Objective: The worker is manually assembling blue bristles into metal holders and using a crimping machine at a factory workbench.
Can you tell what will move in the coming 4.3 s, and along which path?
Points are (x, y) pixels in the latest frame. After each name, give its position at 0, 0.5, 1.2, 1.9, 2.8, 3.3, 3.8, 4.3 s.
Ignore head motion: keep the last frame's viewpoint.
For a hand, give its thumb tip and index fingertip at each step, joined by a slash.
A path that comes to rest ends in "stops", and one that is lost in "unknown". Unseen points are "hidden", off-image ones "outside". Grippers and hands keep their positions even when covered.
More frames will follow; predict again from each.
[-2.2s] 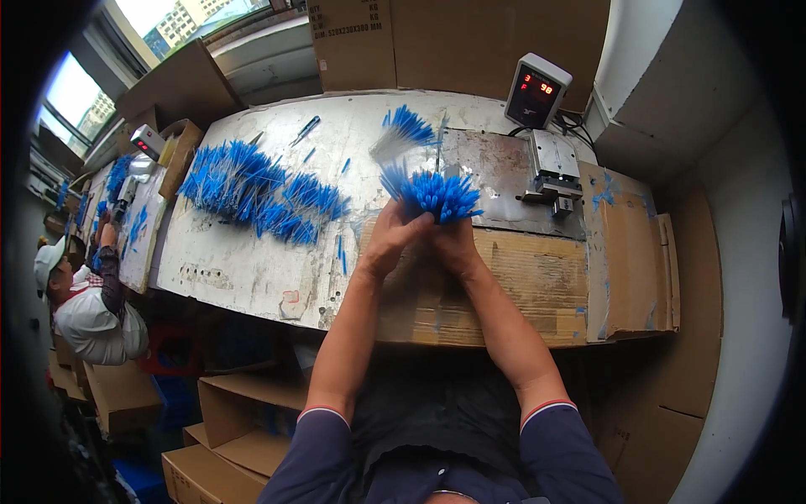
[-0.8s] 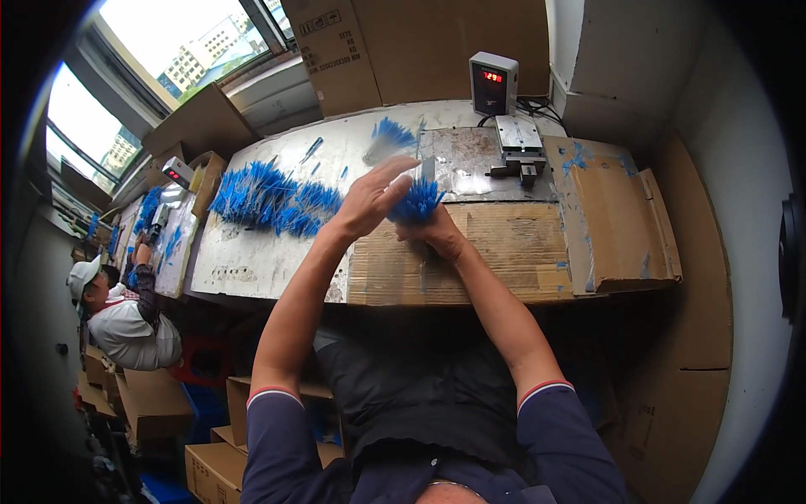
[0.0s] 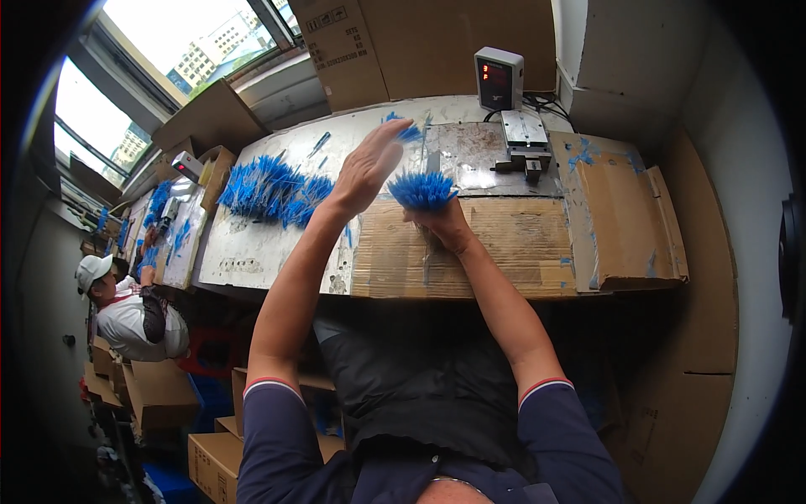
large bundle of blue-tipped metal pins: (423, 197) (442, 198) (454, 195) (454, 195) (453, 196) (458, 194) (456, 198) (444, 202)
left hand: (401, 147)/(408, 123) (436, 201)/(430, 172) (354, 210)/(347, 205) (323, 214)/(322, 211) (427, 204)/(426, 193) (419, 186)/(421, 162) (443, 213)/(443, 186) (448, 216)/(451, 202)
right hand: (403, 218)/(405, 194) (414, 214)/(420, 188) (431, 211)/(435, 200) (431, 212)/(435, 198) (429, 215)/(431, 200) (434, 215)/(437, 194) (437, 210)/(437, 193) (440, 225)/(435, 200)

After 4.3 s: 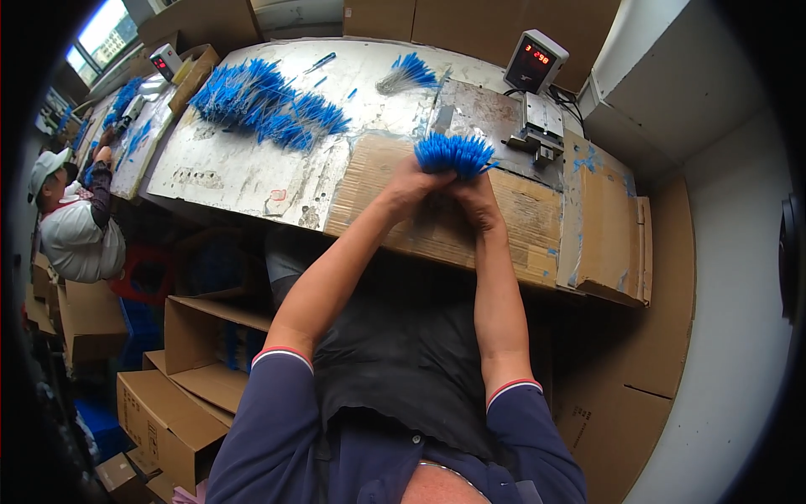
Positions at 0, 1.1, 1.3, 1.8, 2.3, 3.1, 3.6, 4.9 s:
large bundle of blue-tipped metal pins: (453, 159) (483, 157) (487, 155) (501, 162) (503, 169) (493, 158) (515, 164) (518, 162)
small bundle of blue-tipped metal pins: hidden (434, 145) (433, 144) (412, 138) (416, 142) (370, 56) (389, 72) (389, 72)
left hand: (454, 174)/(461, 161) (452, 159)/(453, 151) (452, 154)/(455, 149) (427, 154)/(431, 155) (423, 159)/(425, 154) (359, 68)/(356, 70) (389, 71)/(380, 67) (499, 143)/(507, 151)
right hand: (442, 181)/(443, 153) (449, 164)/(457, 153) (449, 163)/(457, 153) (471, 155)/(472, 155) (485, 154)/(481, 153) (478, 161)/(476, 160) (491, 158)/(491, 155) (498, 163)/(496, 158)

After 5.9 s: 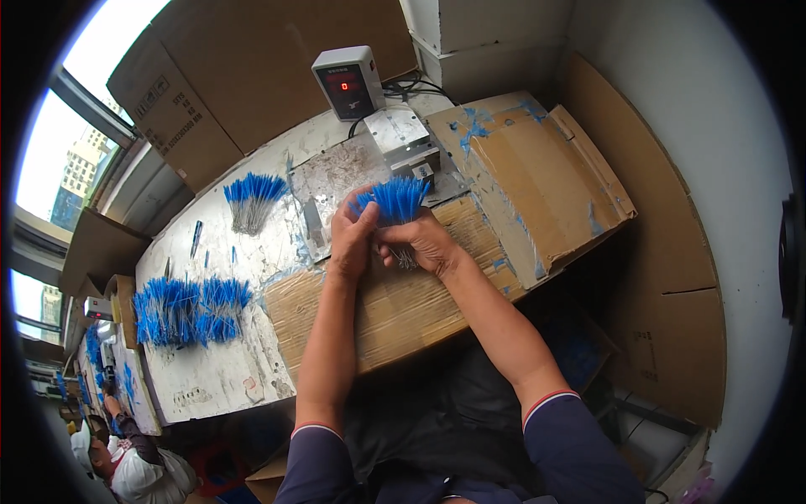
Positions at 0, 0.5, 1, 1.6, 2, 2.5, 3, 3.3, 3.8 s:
large bundle of blue-tipped metal pins: (398, 208) (411, 207) (452, 186) (448, 174) (450, 174) (453, 181) (449, 182) (431, 194) (440, 192)
thin bunch of a few blue-tipped pins: hidden hidden hidden hidden (399, 188) (405, 179) (401, 174) (416, 164) (407, 163)
left hand: (372, 195)/(375, 189) (380, 204)/(394, 197) (366, 193)/(369, 189) (359, 195)/(362, 193) (376, 192)/(366, 192) (394, 190)/(389, 190) (386, 185)/(381, 186) (400, 183)/(395, 180) (391, 180)/(387, 180)
right hand: (381, 232)/(375, 218) (391, 228)/(390, 216) (431, 206)/(435, 204) (426, 193)/(432, 191) (426, 188)/(432, 189) (436, 195)/(438, 193) (434, 197)/(437, 195) (418, 212)/(421, 208) (423, 210)/(425, 204)

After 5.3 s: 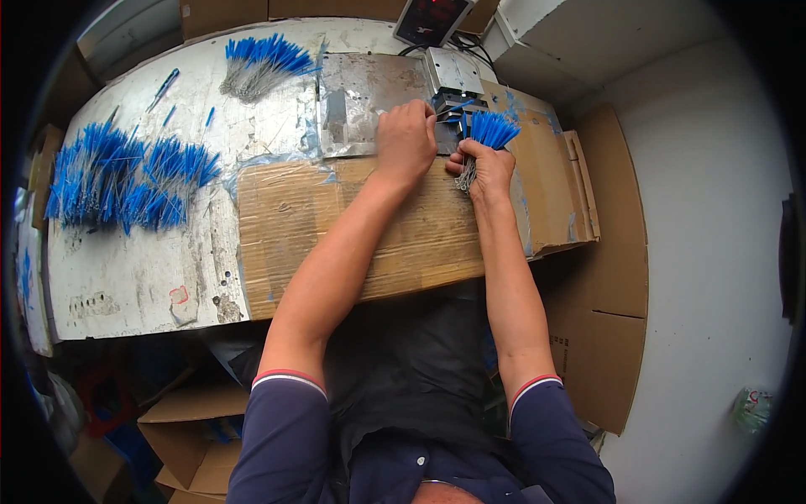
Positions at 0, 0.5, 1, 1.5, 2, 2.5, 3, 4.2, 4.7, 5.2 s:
left hand: (433, 118)/(428, 115) (427, 121)/(426, 118) (417, 110)/(413, 107) (423, 114)/(420, 110) (430, 121)/(427, 117) (419, 112)/(417, 109) (423, 110)/(419, 106) (421, 113)/(418, 110) (428, 106)/(422, 103) (431, 117)/(427, 114)

